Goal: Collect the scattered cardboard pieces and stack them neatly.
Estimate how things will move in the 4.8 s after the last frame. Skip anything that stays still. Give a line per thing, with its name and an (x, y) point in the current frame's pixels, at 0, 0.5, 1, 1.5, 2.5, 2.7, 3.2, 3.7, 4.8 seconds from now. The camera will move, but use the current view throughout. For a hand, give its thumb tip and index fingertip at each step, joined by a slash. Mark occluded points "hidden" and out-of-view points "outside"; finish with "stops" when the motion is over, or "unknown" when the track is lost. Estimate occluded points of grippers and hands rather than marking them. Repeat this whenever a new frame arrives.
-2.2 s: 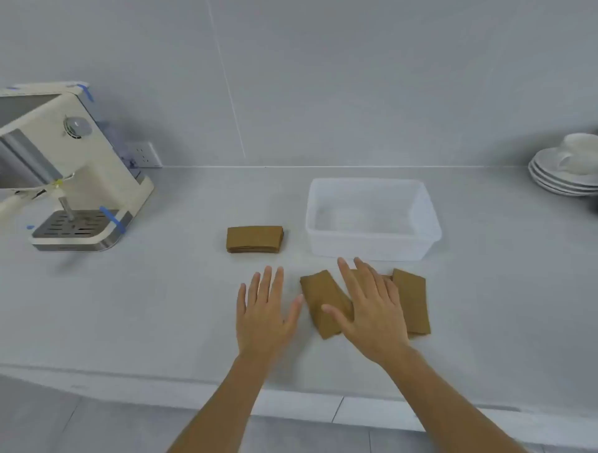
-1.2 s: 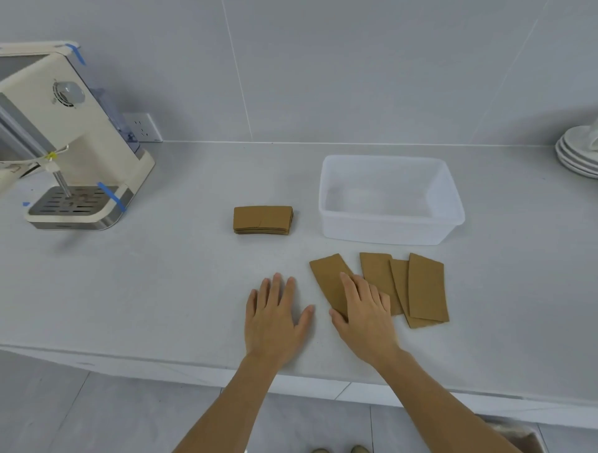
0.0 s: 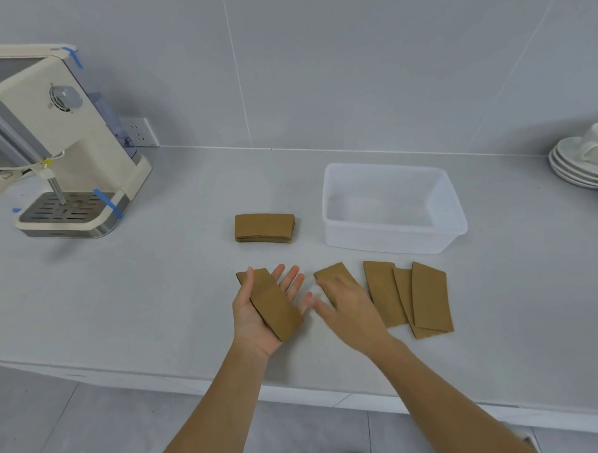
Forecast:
brown cardboard sleeve: (337, 282) (334, 285) (299, 274) (283, 291) (354, 304) (354, 306) (344, 302) hidden hidden
brown cardboard sleeve: (432, 297) (432, 297) (432, 297) (432, 297) (429, 290) (428, 290) (362, 273) (326, 301) (349, 300)
brown cardboard sleeve: (407, 301) (407, 301) (407, 301) (407, 301) (407, 301) (407, 301) (407, 301) (407, 301) (416, 291)
left hand: (256, 265)/(289, 264) (252, 271)/(283, 268) (265, 263)/(297, 264) (288, 262)/(309, 264) (357, 266)/(372, 277) (357, 267)/(372, 278) (342, 260)/(370, 268) (329, 270)/(347, 277) (348, 263)/(360, 271)
right hand: (310, 294)/(313, 280) (328, 294)/(340, 276) (288, 273)/(303, 260) (275, 291)/(285, 278) (409, 298)/(439, 290) (424, 303)/(443, 284) (351, 287)/(364, 254) (320, 313)/(320, 292) (411, 302)/(427, 293)

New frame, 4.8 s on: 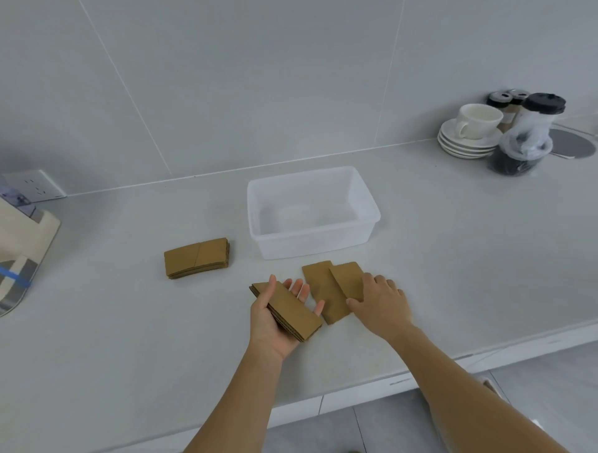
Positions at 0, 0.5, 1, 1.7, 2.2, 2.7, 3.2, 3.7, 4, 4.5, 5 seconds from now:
brown cardboard sleeve: (289, 309) (262, 311) hidden hidden hidden hidden hidden hidden hidden hidden hidden
brown cardboard sleeve: (350, 283) (276, 278) (243, 321) (255, 315) (247, 313) hidden hidden hidden hidden hidden hidden
brown cardboard sleeve: (324, 291) (324, 291) (324, 291) (321, 285) (281, 280) (221, 303) (236, 315) (240, 281) (257, 275) (281, 252) (267, 259)
left hand: (280, 274)/(296, 277) (252, 273)/(283, 275) (238, 290)/(258, 290) (245, 283)/(260, 284) (236, 280)/(255, 281) (205, 284)/(244, 281) (233, 286)/(244, 283) (221, 258)/(232, 255) (238, 253)/(237, 246) (253, 252)/(249, 240) (228, 275)/(228, 271)
right hand: (349, 294)/(362, 281) (272, 290)/(283, 278) (240, 332)/(239, 312) (312, 301)/(330, 285) (279, 291)/(291, 274) (225, 316)/(226, 294) (237, 324)/(235, 303) (267, 269)/(272, 268) (275, 280)/(270, 287) (295, 253)/(289, 252) (284, 254)/(283, 247)

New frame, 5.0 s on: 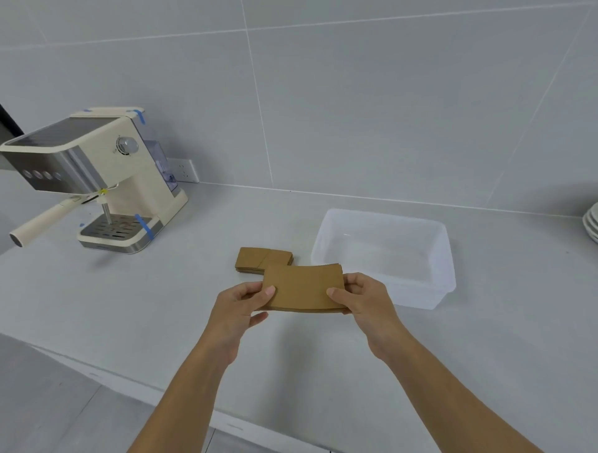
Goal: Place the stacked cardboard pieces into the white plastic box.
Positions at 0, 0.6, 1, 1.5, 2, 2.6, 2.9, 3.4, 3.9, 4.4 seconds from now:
brown cardboard sleeve: (304, 287) (252, 239) (249, 226) (234, 231) (235, 249) (229, 191) (233, 203) (248, 233) (257, 253) (259, 253)
left hand: (272, 287)/(274, 284) (233, 241)/(236, 241) (234, 231)/(236, 235) (232, 224)/(228, 199) (248, 242)/(252, 237) (226, 196)/(227, 197) (228, 209)/(230, 210) (242, 235)/(241, 237) (251, 252)/(241, 254) (254, 243)/(242, 254)
right hand: (327, 288)/(329, 281) (276, 247)/(278, 242) (271, 231)/(273, 228) (251, 226)/(249, 219) (235, 240)/(239, 218) (269, 196)/(286, 188) (266, 207)/(281, 207) (270, 238)/(281, 237) (277, 256)/(286, 257) (276, 248)/(291, 262)

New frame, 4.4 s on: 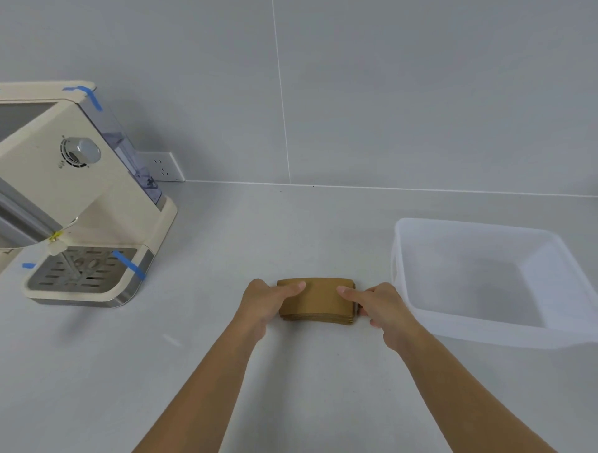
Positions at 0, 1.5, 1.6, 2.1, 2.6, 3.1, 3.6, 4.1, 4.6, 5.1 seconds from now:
stack of brown cardboard sleeves: (317, 311) (314, 295) (315, 288) (308, 294) (310, 304) (303, 313) (301, 315) (304, 315) (306, 316) (303, 294)
left hand: (303, 280)/(282, 291) (280, 271)/(295, 285) (275, 268)/(292, 279) (277, 282)/(293, 289) (280, 289)/(295, 299) (293, 301)/(296, 297) (289, 331)/(284, 304) (290, 332)/(284, 304) (289, 330)/(283, 302) (287, 303)/(280, 273)
right hand: (338, 285)/(352, 296) (338, 270)/(333, 277) (338, 268)/(336, 259) (335, 276)/(330, 276) (340, 288)/(332, 298) (343, 291)/(335, 308) (343, 292)/(335, 306) (331, 313)/(337, 286) (338, 332)/(348, 298) (339, 300)/(354, 272)

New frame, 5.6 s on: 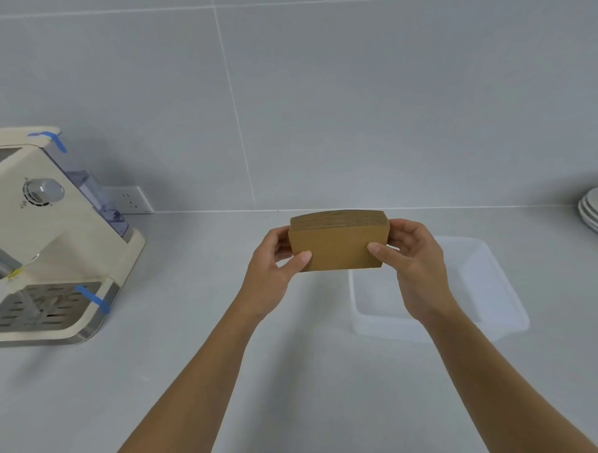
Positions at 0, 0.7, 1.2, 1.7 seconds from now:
stack of brown cardboard sleeves: (338, 240) (420, 262) (409, 272) (402, 271)
left hand: (310, 252)/(302, 227) (397, 266)/(391, 258) (387, 273)/(379, 272) (381, 267)/(373, 270)
right hand: (368, 246)/(383, 222) (447, 259)/(454, 251) (430, 267)/(438, 267) (424, 266)/(431, 278)

